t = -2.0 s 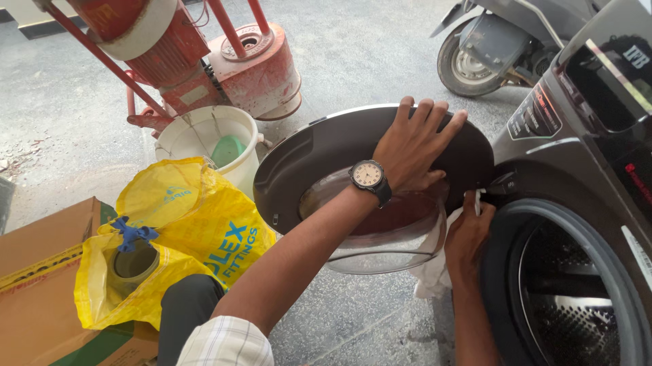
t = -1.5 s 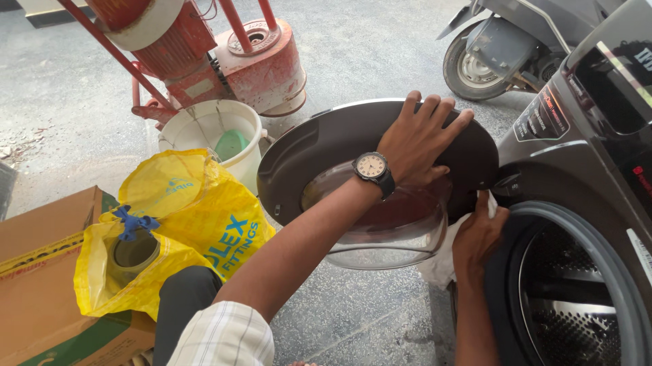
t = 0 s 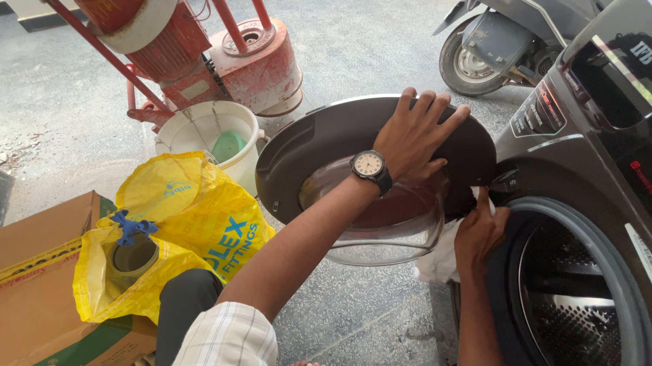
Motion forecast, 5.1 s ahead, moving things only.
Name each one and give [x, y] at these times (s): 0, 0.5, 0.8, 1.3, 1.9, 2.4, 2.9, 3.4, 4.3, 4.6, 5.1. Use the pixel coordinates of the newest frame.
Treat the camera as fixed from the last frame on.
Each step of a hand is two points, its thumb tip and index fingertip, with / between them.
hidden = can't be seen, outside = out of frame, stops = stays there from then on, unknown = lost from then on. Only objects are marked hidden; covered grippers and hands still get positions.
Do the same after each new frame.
white cleaning cloth: [442, 254] [446, 250] [448, 250] [436, 242] [450, 241] [450, 235] [441, 258] [449, 221] [444, 253] stops
right hand: [474, 213]/[483, 189] [479, 209]/[478, 187] [477, 210]/[475, 189] [462, 190]/[461, 197] [467, 201]/[471, 188] [486, 211]/[485, 193] [478, 199]/[482, 188] [488, 193]/[474, 188] [475, 197]/[476, 184] stops

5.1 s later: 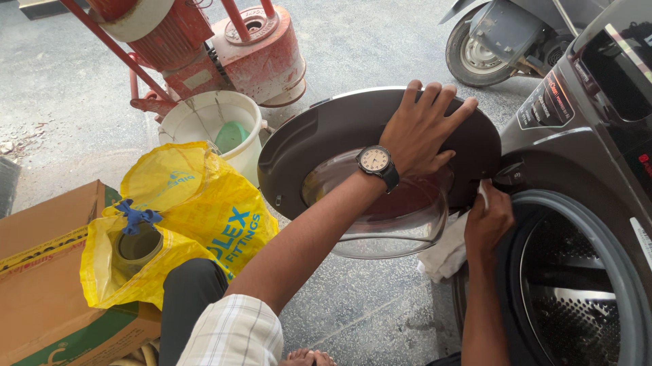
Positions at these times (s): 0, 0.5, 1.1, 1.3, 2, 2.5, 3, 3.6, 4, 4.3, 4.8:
white cleaning cloth: [448, 250] [449, 243] [448, 251] [452, 250] [450, 235] [446, 254] [433, 258] [453, 221] [450, 234] [450, 225] [441, 243]
right hand: [483, 195]/[486, 179] [474, 194]/[475, 183] [495, 198]/[498, 180] [496, 197]/[498, 192] [478, 194]/[475, 180] [484, 203]/[488, 173] [464, 206]/[473, 184] [469, 202]/[493, 185] [472, 197]/[491, 180] [465, 202]/[492, 182] [458, 210]/[488, 184]

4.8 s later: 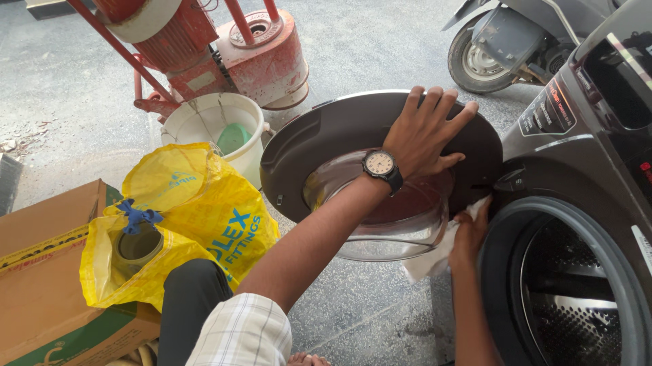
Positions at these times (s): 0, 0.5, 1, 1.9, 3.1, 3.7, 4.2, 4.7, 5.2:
white cleaning cloth: [440, 248] [447, 268] [446, 268] [431, 263] [462, 211] [435, 261] [434, 254] [439, 257] [436, 268]
right hand: [457, 215]/[488, 190] [488, 208]/[512, 179] [486, 208]/[504, 180] [476, 207]/[481, 196] [491, 201]/[489, 198] [470, 218]/[477, 205] [470, 219]/[488, 201] [476, 211]/[492, 192] [474, 212]/[486, 205]

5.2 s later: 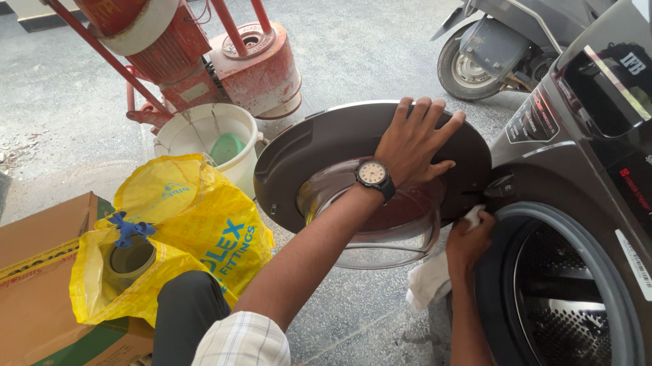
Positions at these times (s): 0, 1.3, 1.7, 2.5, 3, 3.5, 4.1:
white cleaning cloth: [432, 274] [427, 277] [441, 257] [434, 281] [442, 236] [426, 281] [439, 254]
right hand: [467, 218]/[479, 211] [465, 224]/[473, 210] [476, 211]/[490, 192] [471, 221]/[477, 218] [461, 225]/[474, 207] [467, 218]/[466, 210] [459, 204]/[466, 207]

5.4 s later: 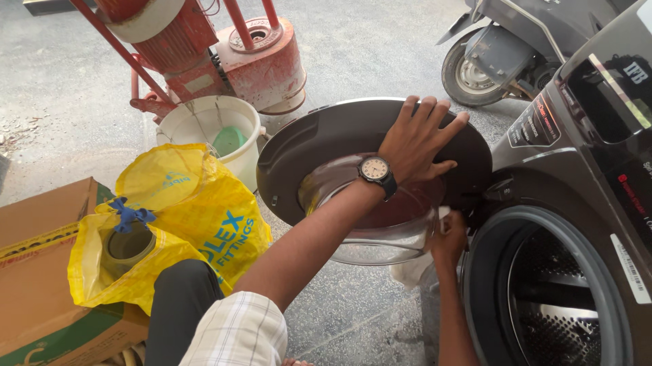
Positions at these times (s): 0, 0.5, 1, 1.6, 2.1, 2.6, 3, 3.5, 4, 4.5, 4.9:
white cleaning cloth: [418, 264] [419, 263] [418, 257] [424, 264] [415, 271] [435, 255] [426, 258] [422, 264] [442, 236] [431, 241] [432, 234]
left hand: [454, 165]/[463, 112] [454, 166]/[462, 112] [453, 165]/[462, 112] [454, 165]/[463, 112] [454, 164]/[463, 111] [455, 166]/[465, 112] [456, 165]/[465, 112] [456, 165]/[464, 111] [454, 181]/[481, 141] [449, 171]/[443, 167] [445, 186]/[440, 169]
right hand: [436, 219]/[444, 216] [439, 219]/[445, 201] [453, 221]/[457, 202] [450, 223]/[449, 205] [448, 223]/[448, 206] [474, 220]/[487, 205] [456, 213]/[463, 200] [458, 217]/[475, 203] [469, 199]/[497, 187] [448, 185]/[468, 171] [446, 189]/[448, 184]

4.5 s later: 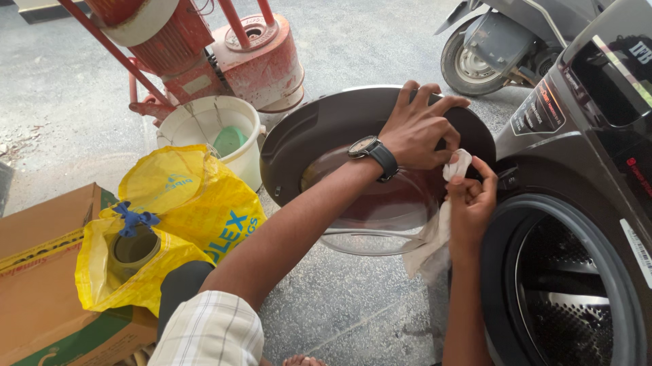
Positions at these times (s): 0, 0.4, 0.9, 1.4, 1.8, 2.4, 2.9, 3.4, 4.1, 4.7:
white cleaning cloth: [435, 232] [436, 225] [448, 215] [450, 230] [442, 221] [444, 217] [457, 207] [462, 209] [446, 224] [451, 221]
left hand: [451, 160]/[445, 157] [449, 176]/[442, 159] [439, 161]/[434, 159] [445, 162]/[438, 158] [448, 170]/[438, 162] [433, 188]/[450, 156] [431, 161]/[431, 156] [437, 183]/[443, 156] [440, 168]/[431, 159] [442, 194]/[434, 165]
right hand: [452, 175]/[471, 160] [450, 178]/[451, 174] [479, 177]/[477, 176] [468, 188]/[465, 193] [482, 183]/[471, 159] [467, 182]/[457, 176] [498, 182]/[499, 177] [501, 189]/[525, 171] [483, 176]/[477, 167] [493, 178]/[479, 169]

